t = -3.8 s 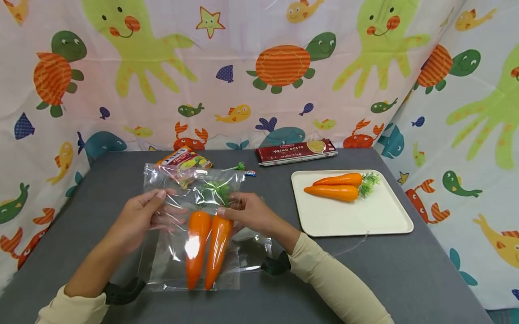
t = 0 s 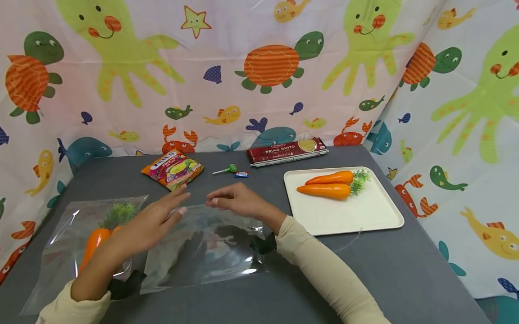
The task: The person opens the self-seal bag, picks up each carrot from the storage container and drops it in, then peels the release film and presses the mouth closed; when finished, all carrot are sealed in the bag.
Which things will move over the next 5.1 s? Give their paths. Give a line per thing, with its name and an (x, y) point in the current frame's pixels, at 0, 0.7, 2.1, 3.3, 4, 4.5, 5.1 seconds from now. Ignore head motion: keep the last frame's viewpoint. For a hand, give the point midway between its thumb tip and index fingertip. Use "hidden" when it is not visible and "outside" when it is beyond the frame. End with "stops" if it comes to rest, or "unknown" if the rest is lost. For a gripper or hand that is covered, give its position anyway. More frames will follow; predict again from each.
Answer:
clear self-seal bag: (203, 245) (207, 240) (205, 233) (209, 243) stops
left hand: (193, 201) (233, 225) (243, 235) (241, 228) (240, 228) (233, 224) (233, 226)
right hand: (213, 199) (247, 213) (258, 230) (258, 231) (258, 230) (258, 230) (258, 224)

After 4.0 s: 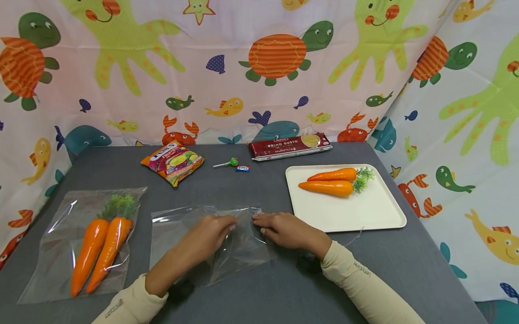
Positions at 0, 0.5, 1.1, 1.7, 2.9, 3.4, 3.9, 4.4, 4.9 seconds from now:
right hand: (258, 226) (259, 227) (259, 221) (290, 194) (342, 184) (343, 188) (342, 191) (341, 190) (335, 191)

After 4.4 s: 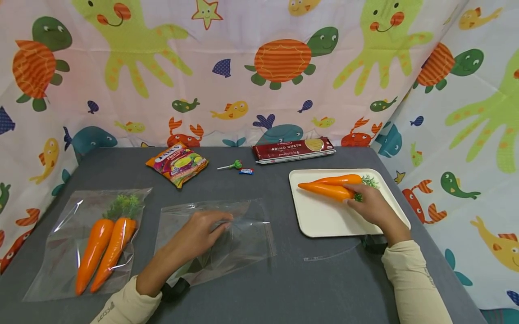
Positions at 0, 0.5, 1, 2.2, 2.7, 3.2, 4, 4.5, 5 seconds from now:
orange carrot with green leaves: (330, 191) (326, 195) (324, 193) (295, 205) (281, 218) (267, 226) (247, 240) (242, 251) (233, 255)
right hand: (345, 194) (338, 195) (337, 194) (312, 203) (298, 214) (283, 220) (263, 230) (258, 236) (251, 247)

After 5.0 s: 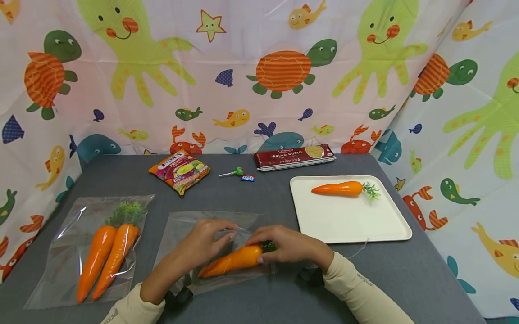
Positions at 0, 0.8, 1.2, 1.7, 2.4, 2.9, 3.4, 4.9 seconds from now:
orange carrot with green leaves: (235, 260) (234, 261) (231, 249) stops
orange carrot with green leaves: (341, 189) (341, 189) (341, 189) (341, 189) (341, 189) (339, 189) (340, 189) (327, 192)
right hand: (253, 252) (257, 250) (268, 235) (295, 217) (333, 201) (348, 190) (355, 184) (344, 191)

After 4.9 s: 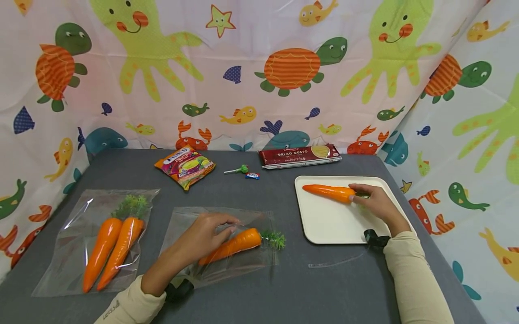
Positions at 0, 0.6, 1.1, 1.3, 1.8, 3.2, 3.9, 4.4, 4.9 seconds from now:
orange carrot with green leaves: (332, 193) (330, 193) (328, 196) (326, 198) (319, 205) (289, 243) (273, 249) (268, 256) (257, 256)
right hand: (350, 191) (347, 193) (345, 196) (344, 198) (338, 202) (308, 234) (291, 240) (286, 244) (276, 247)

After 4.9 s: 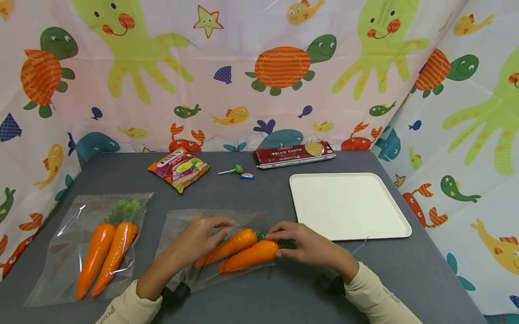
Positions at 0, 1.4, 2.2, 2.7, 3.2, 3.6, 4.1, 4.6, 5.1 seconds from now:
orange carrot with green leaves: (230, 246) (230, 246) (230, 246) (230, 246) (230, 246) (230, 246) (215, 239) (219, 235) (217, 234)
orange carrot with green leaves: (252, 256) (232, 254) (230, 255) (230, 253) (230, 253) (230, 253) (231, 251) (232, 250) (233, 246)
left hand: (237, 228) (235, 227) (236, 228) (237, 228) (237, 228) (238, 228) (238, 205) (244, 196) (242, 195)
right hand: (271, 247) (252, 246) (272, 244) (268, 269) (265, 252) (266, 252) (267, 249) (267, 251) (270, 243)

